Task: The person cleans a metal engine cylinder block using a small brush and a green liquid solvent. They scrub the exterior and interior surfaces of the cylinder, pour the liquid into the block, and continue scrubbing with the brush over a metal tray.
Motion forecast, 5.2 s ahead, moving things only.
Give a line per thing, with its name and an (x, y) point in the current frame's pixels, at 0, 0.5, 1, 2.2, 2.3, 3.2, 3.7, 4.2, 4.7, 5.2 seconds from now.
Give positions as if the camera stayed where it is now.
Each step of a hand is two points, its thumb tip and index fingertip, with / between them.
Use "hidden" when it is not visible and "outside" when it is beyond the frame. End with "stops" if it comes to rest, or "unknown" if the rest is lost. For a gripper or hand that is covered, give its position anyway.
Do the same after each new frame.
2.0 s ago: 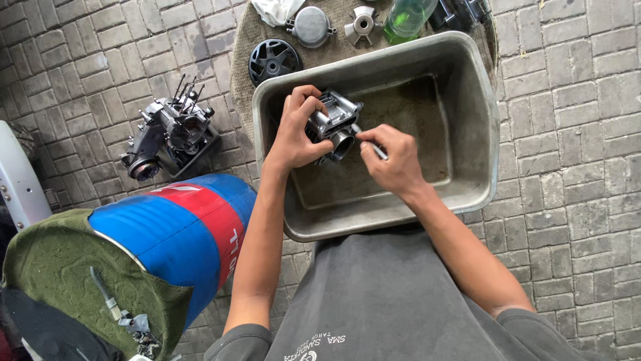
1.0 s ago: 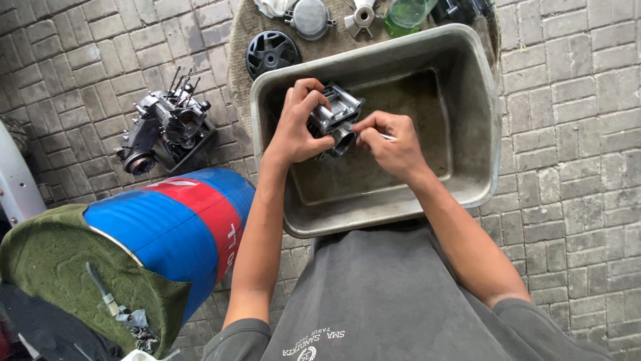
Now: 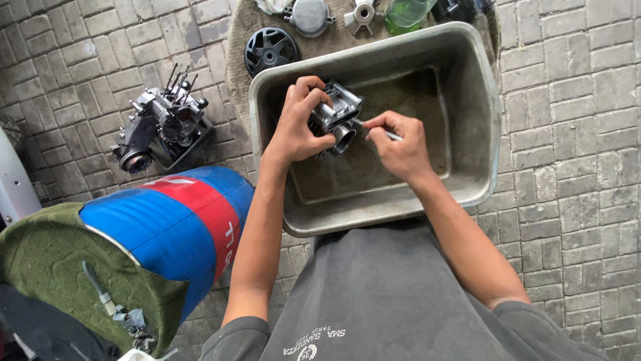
thin metal scraping tool: (380, 130) (375, 133) (380, 132) (381, 131) (384, 129) (368, 141) (373, 137) (376, 130) stops
right hand: (375, 129)/(363, 125) (373, 132)/(361, 128) (372, 133)/(362, 128) (375, 131)/(366, 126) (378, 131)/(368, 126) (361, 142)/(351, 136) (366, 139)/(358, 133) (372, 129)/(362, 122) stops

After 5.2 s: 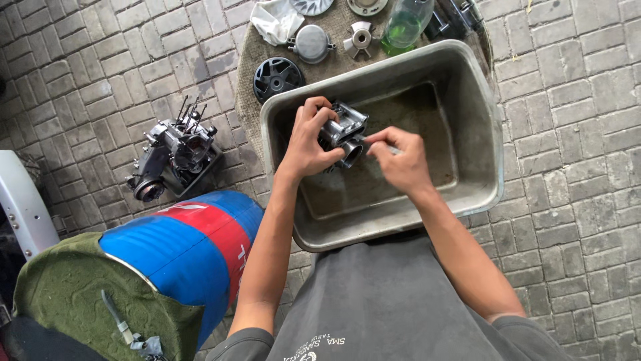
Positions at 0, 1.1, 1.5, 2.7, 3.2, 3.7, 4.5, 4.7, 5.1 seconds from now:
thin metal scraping tool: (380, 144) (377, 150) (368, 148) (367, 130) (368, 136) (366, 138) (370, 130) (370, 135) (377, 137)
right hand: (376, 146)/(365, 141) (367, 149)/(356, 145) (358, 148)/(348, 143) (361, 131)/(353, 132) (361, 138)/(351, 136) (362, 138)/(351, 137) (362, 130)/(354, 132) (364, 138)/(354, 140) (371, 141)/(361, 140)

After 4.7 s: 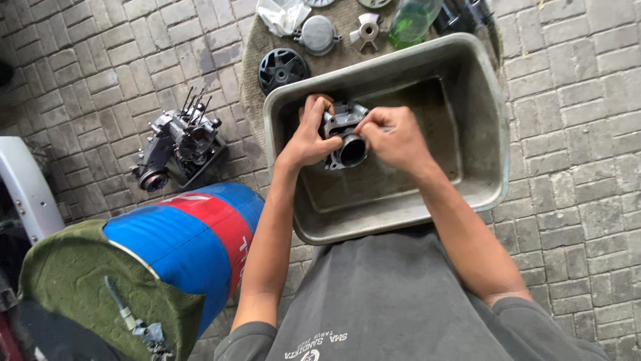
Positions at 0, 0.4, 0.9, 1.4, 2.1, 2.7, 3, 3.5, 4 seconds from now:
thin metal scraping tool: (373, 128) (380, 130) (392, 130) (393, 135) (369, 131) (377, 132) (375, 133) (374, 140) (375, 143)
right hand: (367, 131)/(356, 133) (374, 134)/(364, 134) (386, 130)/(374, 128) (391, 136)/(379, 134) (363, 132)/(350, 131) (373, 132)/(361, 129) (372, 132)/(359, 130) (369, 139)/(357, 140) (370, 144)/(356, 145)

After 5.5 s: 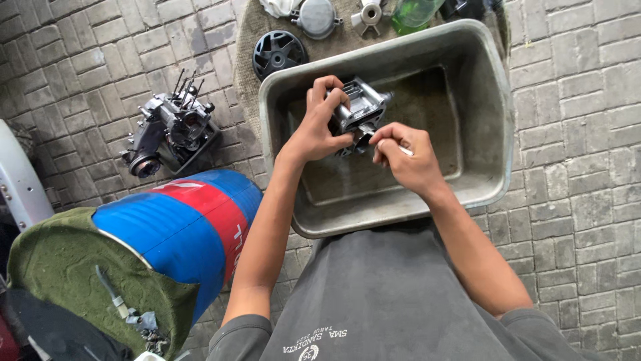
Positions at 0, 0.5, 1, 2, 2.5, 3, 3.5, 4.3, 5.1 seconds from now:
thin metal scraping tool: (390, 142) (393, 141) (395, 138) (402, 129) (384, 139) (383, 137) (388, 130) (389, 127) (397, 121)
right hand: (383, 144)/(372, 144) (386, 141)/(375, 141) (393, 141)/(381, 141) (396, 132)/(384, 136) (377, 143)/(364, 147) (374, 132)/(357, 132) (381, 126)/(368, 124) (381, 130)/(374, 118) (386, 119)/(381, 113)

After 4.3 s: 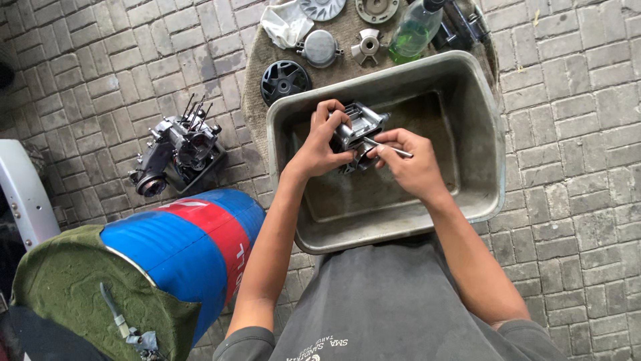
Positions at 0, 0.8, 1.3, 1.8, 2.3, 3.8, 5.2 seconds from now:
thin metal scraping tool: (388, 147) (395, 142) (400, 143) (396, 150) (384, 157) (385, 159) (386, 165)
right hand: (380, 150)/(373, 139) (385, 140)/(380, 134) (393, 143)/(384, 138) (391, 149)/(381, 145) (374, 153)/(368, 149) (377, 156)/(371, 150) (378, 163)/(373, 158)

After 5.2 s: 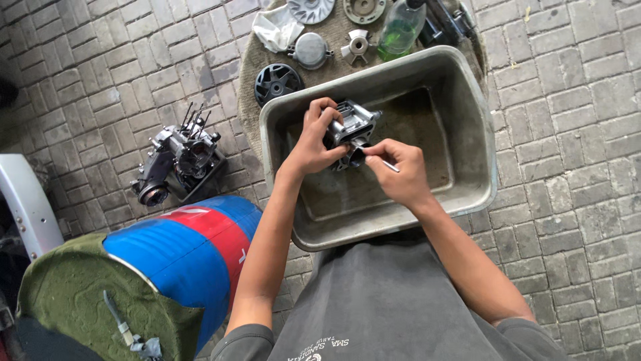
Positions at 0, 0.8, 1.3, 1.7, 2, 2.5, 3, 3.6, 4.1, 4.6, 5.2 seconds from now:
thin metal scraping tool: (378, 158) (383, 154) (383, 145) (373, 148) (381, 140) (379, 136) (386, 139) (430, 158) (417, 163) stops
plastic bottle of green liquid: (401, 28) (401, 28) (401, 28) (401, 28) (401, 28) (401, 28) (401, 28) (401, 28) (401, 28) (408, 21) outside
left hand: (349, 150)/(341, 124) (349, 149)/(341, 124) (351, 148)/(341, 123) (350, 149)/(341, 124) (348, 148)/(340, 124) (348, 149)/(340, 124) (348, 148)/(341, 124) (349, 149)/(341, 124) (348, 147)/(341, 125) (345, 150)/(346, 112) (353, 148)/(351, 108)
right hand: (370, 158)/(364, 152) (375, 152)/(368, 148) (374, 142)/(369, 135) (364, 145)/(359, 140) (373, 139)/(367, 133) (371, 137)/(365, 131) (378, 140)/(372, 135) (432, 154)/(433, 162) (412, 150)/(423, 147) (384, 43)/outside (412, 23)/outside

